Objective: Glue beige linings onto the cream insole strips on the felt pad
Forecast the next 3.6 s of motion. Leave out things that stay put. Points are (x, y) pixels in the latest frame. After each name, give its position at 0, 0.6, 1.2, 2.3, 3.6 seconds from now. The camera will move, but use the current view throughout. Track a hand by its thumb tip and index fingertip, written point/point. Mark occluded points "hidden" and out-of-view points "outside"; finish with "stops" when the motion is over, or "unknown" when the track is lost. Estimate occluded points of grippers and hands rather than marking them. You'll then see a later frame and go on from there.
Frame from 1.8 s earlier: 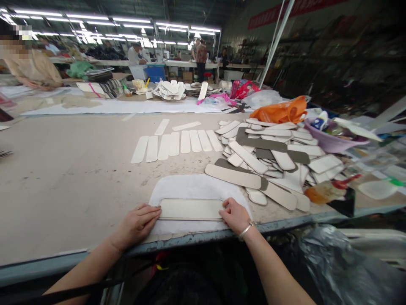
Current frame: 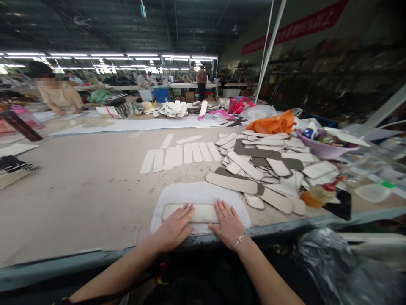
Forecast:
beige rounded strip: (232, 183) (232, 183) (232, 183) (232, 183) (192, 202)
left hand: (189, 229)/(194, 210) (170, 223)/(176, 204) (171, 223)/(176, 205) (168, 221)/(171, 202) (146, 169)/(143, 172)
right hand: (209, 224)/(215, 204) (210, 222)/(216, 203) (197, 222)/(204, 202) unknown

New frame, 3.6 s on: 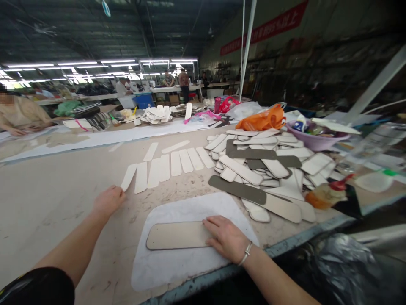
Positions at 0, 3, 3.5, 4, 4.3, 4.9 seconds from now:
beige rounded strip: (183, 235) outside outside (194, 265) (183, 265) (177, 261)
cream rounded strip: (129, 177) (153, 274) (185, 245) (186, 239) (185, 240) (183, 241)
left hand: (124, 192)/(121, 196) (103, 242)/(113, 226) unknown
right hand: (208, 239)/(203, 223) (203, 241)/(203, 243) (224, 239)/(222, 247) (222, 236)/(222, 241) stops

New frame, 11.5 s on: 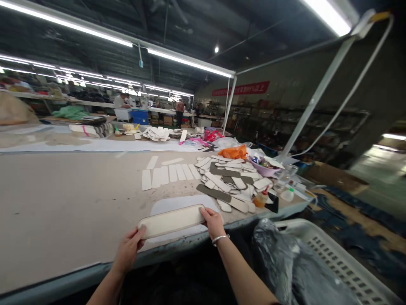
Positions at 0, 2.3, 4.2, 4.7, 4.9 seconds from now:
beige rounded strip: hidden (210, 177) (199, 202) stops
cream rounded strip: (147, 179) (147, 179) (155, 215) (147, 226) (150, 224)
left hand: (148, 227)/(151, 227) (158, 227)/(158, 229) (151, 202)/(149, 198) (151, 210)/(152, 204) (151, 210)/(152, 206)
right hand: (202, 209)/(200, 211) (221, 185)/(218, 184) (192, 207)/(190, 210) (184, 220)/(183, 223) (186, 219)/(186, 222)

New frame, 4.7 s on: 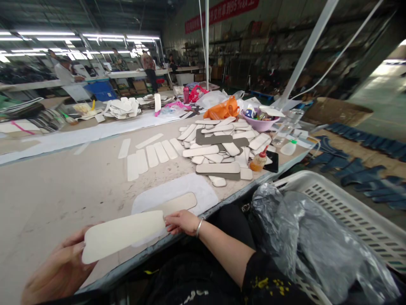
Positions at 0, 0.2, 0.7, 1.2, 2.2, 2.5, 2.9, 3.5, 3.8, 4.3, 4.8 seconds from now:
beige rounded strip: (170, 207) (170, 207) (170, 207) (170, 207) (158, 201) (162, 199) (162, 200) (158, 202) (153, 207) (151, 208) (157, 204)
cream rounded strip: (126, 234) (129, 230) (164, 211) stops
left hand: (91, 243)/(98, 228) (92, 242)/(100, 230) (135, 221)/(133, 229) (137, 220)/(138, 225) (139, 221)/(139, 224) (139, 222)/(139, 225) (140, 222)/(140, 225) (139, 222)/(139, 223) (131, 227)/(135, 224) (141, 232)/(145, 228) (142, 234)/(146, 230)
right hand: (164, 219)/(165, 222) (168, 216)/(168, 219) (192, 200)/(193, 205) stops

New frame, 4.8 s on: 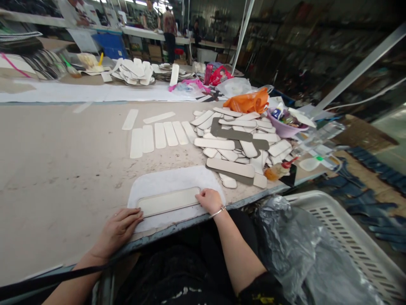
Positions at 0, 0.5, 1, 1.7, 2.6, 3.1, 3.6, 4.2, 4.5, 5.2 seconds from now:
beige rounded strip: (169, 202) (169, 203) (168, 203) (167, 201) (168, 200) (165, 200) (169, 199) (170, 202) (175, 214) (138, 287)
cream rounded strip: (169, 202) (169, 202) (168, 203) (167, 201) (168, 199) (165, 199) (169, 199) (170, 201) (175, 213) (137, 285)
left hand: (139, 221)/(143, 217) (140, 220)/(143, 217) (139, 223)/(143, 217) (133, 205)/(133, 200) (141, 199)/(141, 198) (140, 199)/(140, 193) (140, 200)/(141, 195) (137, 199)/(138, 191) (130, 197)/(133, 193) (131, 275)/(149, 258)
right hand: (198, 195)/(200, 199) (198, 196)/(201, 199) (149, 226)/(154, 202) (192, 194)/(188, 192) (192, 192)/(187, 191) (176, 193)/(174, 188) (163, 195)/(165, 198) (165, 193)/(167, 193) (176, 195)/(174, 190) (156, 258)/(162, 238)

